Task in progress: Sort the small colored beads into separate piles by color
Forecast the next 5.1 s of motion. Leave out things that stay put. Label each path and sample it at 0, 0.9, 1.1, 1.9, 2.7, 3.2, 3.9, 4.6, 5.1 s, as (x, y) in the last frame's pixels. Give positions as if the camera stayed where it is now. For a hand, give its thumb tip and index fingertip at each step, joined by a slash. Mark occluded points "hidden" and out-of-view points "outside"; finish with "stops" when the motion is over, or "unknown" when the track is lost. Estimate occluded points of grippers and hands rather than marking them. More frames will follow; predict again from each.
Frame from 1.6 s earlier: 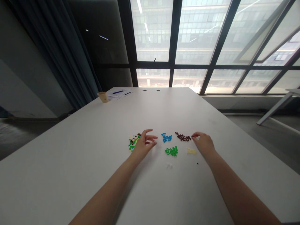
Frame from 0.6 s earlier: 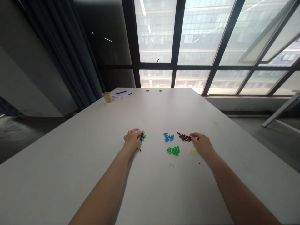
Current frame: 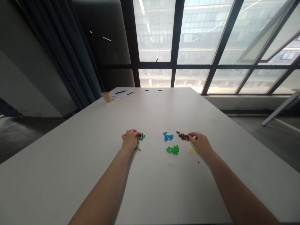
dark brown bead: hidden hidden hidden (161, 140) (168, 147) (192, 136) hidden hidden hidden
dark brown bead: hidden hidden hidden hidden hidden hidden hidden (147, 134) (166, 143)
left hand: (138, 135)/(141, 135) (138, 136)/(141, 137) (138, 134)/(139, 136) (161, 141)/(162, 139) (168, 148)/(166, 142) (164, 143)/(161, 138) (139, 134)/(142, 134) (148, 133)/(147, 136) (166, 143)/(164, 145)
right hand: (190, 136)/(188, 136) (188, 137)/(186, 137) (188, 137)/(186, 137) (177, 143)/(173, 143) (168, 149)/(167, 150) (193, 135)/(192, 136) (193, 134)/(190, 135) (190, 135)/(188, 135) (181, 139)/(179, 139)

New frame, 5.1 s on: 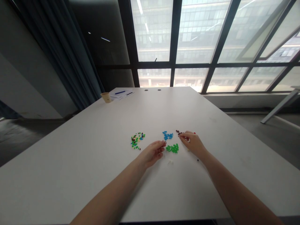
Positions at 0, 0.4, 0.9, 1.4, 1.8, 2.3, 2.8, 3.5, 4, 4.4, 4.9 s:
dark brown bead: (165, 142) (166, 144) (179, 134) (190, 134) hidden hidden hidden hidden hidden hidden hidden
dark brown bead: hidden hidden hidden hidden hidden hidden hidden (157, 136) (161, 139) (165, 146) (165, 146)
left hand: (165, 142)/(164, 144) (167, 143)/(165, 145) (167, 143)/(167, 144) (166, 145)/(166, 145) (142, 129)/(143, 127) (141, 135)/(144, 134) (141, 133)/(142, 133) (155, 137)/(156, 135) (160, 140)/(160, 140) (165, 144)/(166, 148) (165, 144)/(167, 148)
right hand: (181, 137)/(178, 138) (171, 146)/(168, 143) (181, 136)/(179, 135) (191, 134)/(189, 133) (193, 134)/(190, 132) (188, 134)/(186, 134) (189, 134)/(187, 134) (188, 134)/(186, 134) (181, 136)/(178, 136) (169, 148)/(165, 146) (168, 148)/(165, 147)

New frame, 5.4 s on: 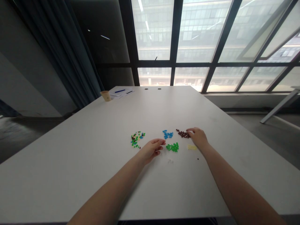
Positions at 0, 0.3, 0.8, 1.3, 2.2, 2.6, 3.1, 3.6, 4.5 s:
green bead: hidden hidden hidden hidden hidden hidden (150, 131) (159, 138) (166, 145)
left hand: (164, 140)/(164, 142) (163, 138)/(162, 140) (158, 135)/(157, 136) (136, 132)/(140, 130) (140, 132)/(142, 132) (141, 133)/(142, 134) (150, 131)/(150, 131) (157, 137)/(159, 137) (167, 147)/(165, 145)
right hand: (189, 131)/(187, 131) (188, 131)/(185, 131) (190, 132)/(186, 131) (186, 134)/(182, 134) (185, 134)/(182, 134) (184, 134)/(181, 135) (184, 134)/(181, 135) (184, 134)/(181, 135) (168, 145)/(166, 146)

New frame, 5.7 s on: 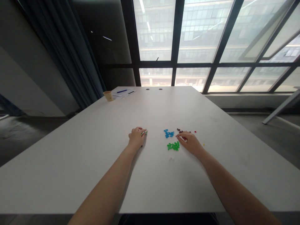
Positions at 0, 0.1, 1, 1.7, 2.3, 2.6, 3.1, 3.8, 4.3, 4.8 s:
green bead: hidden hidden (146, 132) (159, 135) (165, 143) (167, 144) (174, 142) hidden hidden hidden
left hand: (144, 133)/(146, 131) (146, 134)/(147, 132) (146, 132)/(147, 132) (159, 136)/(160, 135) (166, 143)/(166, 145) (169, 145)/(169, 147) (160, 134)/(160, 136) (144, 127)/(143, 126) (146, 128)/(145, 127) (146, 128)/(146, 128)
right hand: (179, 138)/(176, 138) (178, 138)/(176, 138) (178, 138)/(176, 139) (179, 137)/(176, 138) (170, 145)/(166, 142) (170, 145)/(168, 146) (176, 140)/(174, 142) (177, 142)/(171, 141) stops

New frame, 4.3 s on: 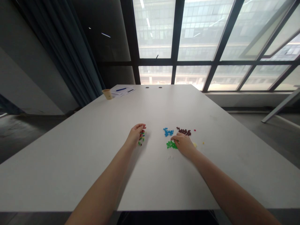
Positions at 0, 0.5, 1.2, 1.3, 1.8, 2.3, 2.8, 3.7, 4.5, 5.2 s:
pale yellow bead: hidden hidden hidden hidden hidden hidden (151, 131) (164, 140) (187, 142) hidden
left hand: (145, 127)/(145, 126) (145, 127)/(145, 126) (145, 127)/(145, 127) (146, 127)/(145, 127) (143, 128)/(144, 127) (146, 132)/(147, 133) (150, 132)/(152, 131) (164, 141)/(166, 132) (157, 137)/(158, 129) (144, 132)/(144, 131)
right hand: (175, 139)/(171, 140) (175, 140)/(171, 141) (172, 139)/(172, 142) (172, 139)/(172, 141) (172, 139)/(171, 140) (173, 137)/(172, 139) (177, 139)/(171, 141) (166, 141)/(164, 141) (190, 142)/(187, 143) (191, 138)/(184, 137)

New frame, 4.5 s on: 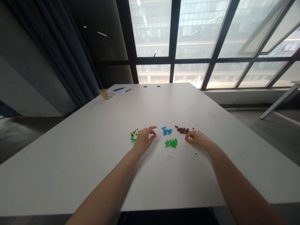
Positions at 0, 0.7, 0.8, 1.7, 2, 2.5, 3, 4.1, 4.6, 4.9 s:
blue bead: hidden hidden hidden (149, 129) (159, 133) (166, 137) (167, 137) hidden hidden hidden
blue bead: hidden hidden hidden hidden hidden hidden hidden hidden (156, 132) (161, 136)
left hand: (156, 136)/(157, 128) (142, 131)/(143, 131) (143, 132)/(143, 132) (147, 129)/(148, 129) (158, 134)/(159, 133) (164, 141)/(166, 139) (161, 138)/(161, 135) (142, 132)/(144, 135) (153, 133)/(157, 129) (160, 138)/(161, 135)
right hand: (189, 140)/(186, 141) (190, 136)/(183, 136) (189, 136)/(182, 136) (187, 135)/(181, 135) (179, 135)/(174, 135) (168, 139)/(166, 139) (169, 138)/(168, 138) (181, 128)/(180, 130) (179, 130)/(177, 131) (175, 133)/(172, 133)

